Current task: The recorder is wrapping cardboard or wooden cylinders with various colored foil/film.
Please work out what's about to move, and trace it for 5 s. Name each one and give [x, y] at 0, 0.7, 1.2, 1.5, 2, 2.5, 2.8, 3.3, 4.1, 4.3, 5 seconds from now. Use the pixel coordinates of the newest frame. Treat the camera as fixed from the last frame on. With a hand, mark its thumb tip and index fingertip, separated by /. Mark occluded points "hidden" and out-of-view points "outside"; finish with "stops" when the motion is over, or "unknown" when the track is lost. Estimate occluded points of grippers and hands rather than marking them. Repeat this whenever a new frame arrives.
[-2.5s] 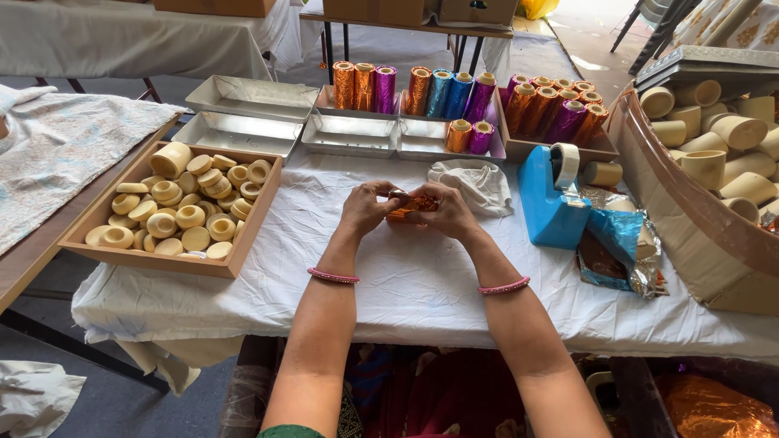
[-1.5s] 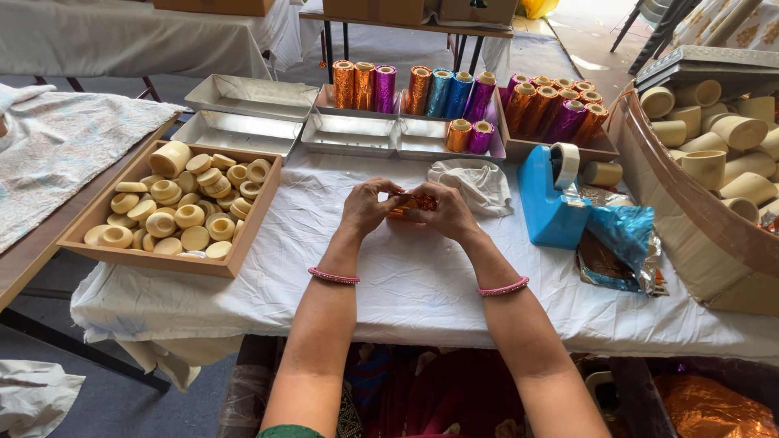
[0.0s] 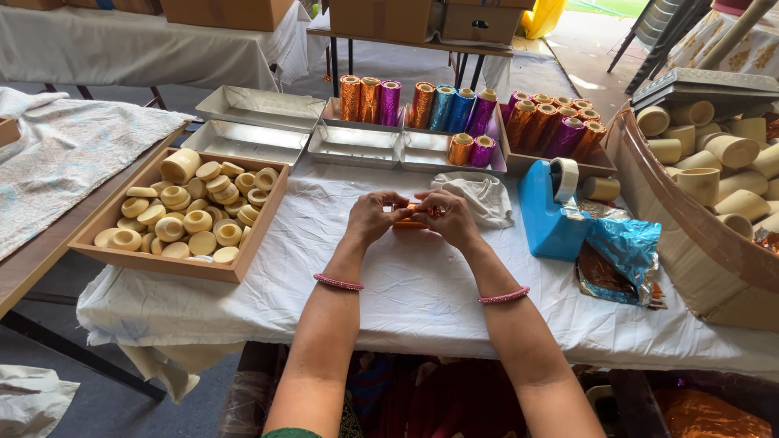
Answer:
cylinder wrapped in orange foil: [411, 215] [410, 215] [412, 215] [411, 214] [411, 215] [411, 214] [412, 212] [415, 209] [418, 207] [423, 211] [435, 215]
right hand: [413, 216]/[415, 208] [416, 222]/[418, 213] [417, 220]/[419, 212] [416, 220]/[419, 213] [412, 220]/[413, 208] [406, 230]/[407, 193] [407, 224]/[410, 200] [409, 224]/[416, 196] [409, 212]/[423, 187] [476, 162]/[506, 138] [589, 210]/[586, 217]

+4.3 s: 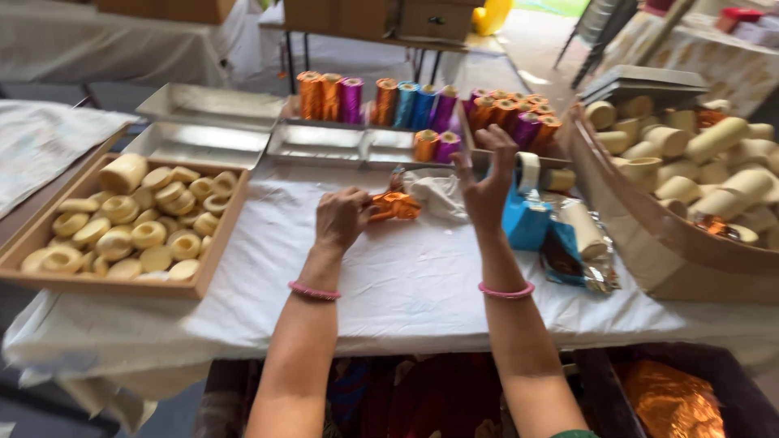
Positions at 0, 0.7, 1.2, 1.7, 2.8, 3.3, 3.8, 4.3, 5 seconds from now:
left hand: [377, 206]/[370, 203] [387, 214]/[382, 208] [390, 213]/[384, 207] [390, 213]/[384, 206] [386, 211]/[383, 204] [382, 206]/[376, 204] [382, 200]/[383, 201] stops
right hand: [443, 157]/[470, 134] [546, 200]/[544, 206] [552, 200]/[554, 195] [557, 210]/[576, 197] [550, 219]/[573, 223] [481, 203]/[490, 186] [394, 194]/[432, 171] [399, 196]/[429, 171] [401, 194]/[417, 189]

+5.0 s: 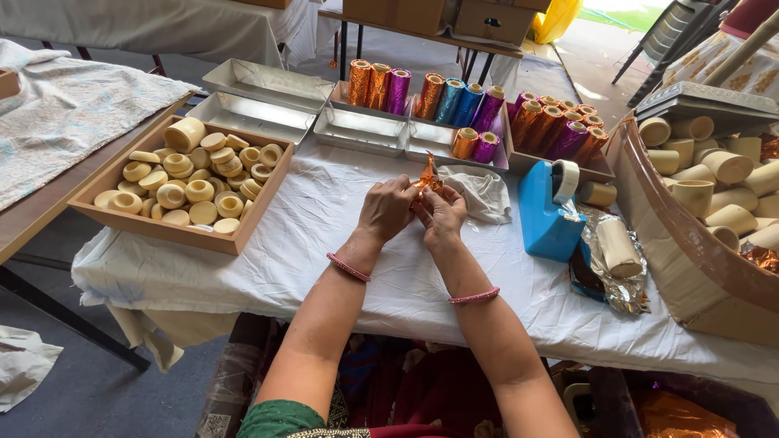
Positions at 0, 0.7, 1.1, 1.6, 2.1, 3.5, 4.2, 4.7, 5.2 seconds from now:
cylinder wrapped in orange foil: [425, 187] [425, 186] [424, 187] [420, 189] [421, 190] [424, 171] [421, 183] [426, 190] [422, 176]
left hand: [416, 203]/[413, 192] [413, 207]/[410, 195] [411, 207]/[409, 196] [410, 208]/[408, 191] [408, 207]/[409, 190] [415, 192]/[404, 158] [403, 185]/[413, 164] [405, 186]/[418, 167] [394, 184]/[404, 159]
right hand: [427, 188]/[444, 186] [424, 191]/[441, 189] [422, 192]/[442, 190] [423, 199]/[434, 189] [424, 189]/[434, 192] [423, 186]/[426, 192] [439, 178]/[434, 173] [440, 186]/[441, 180] [446, 171]/[444, 175]

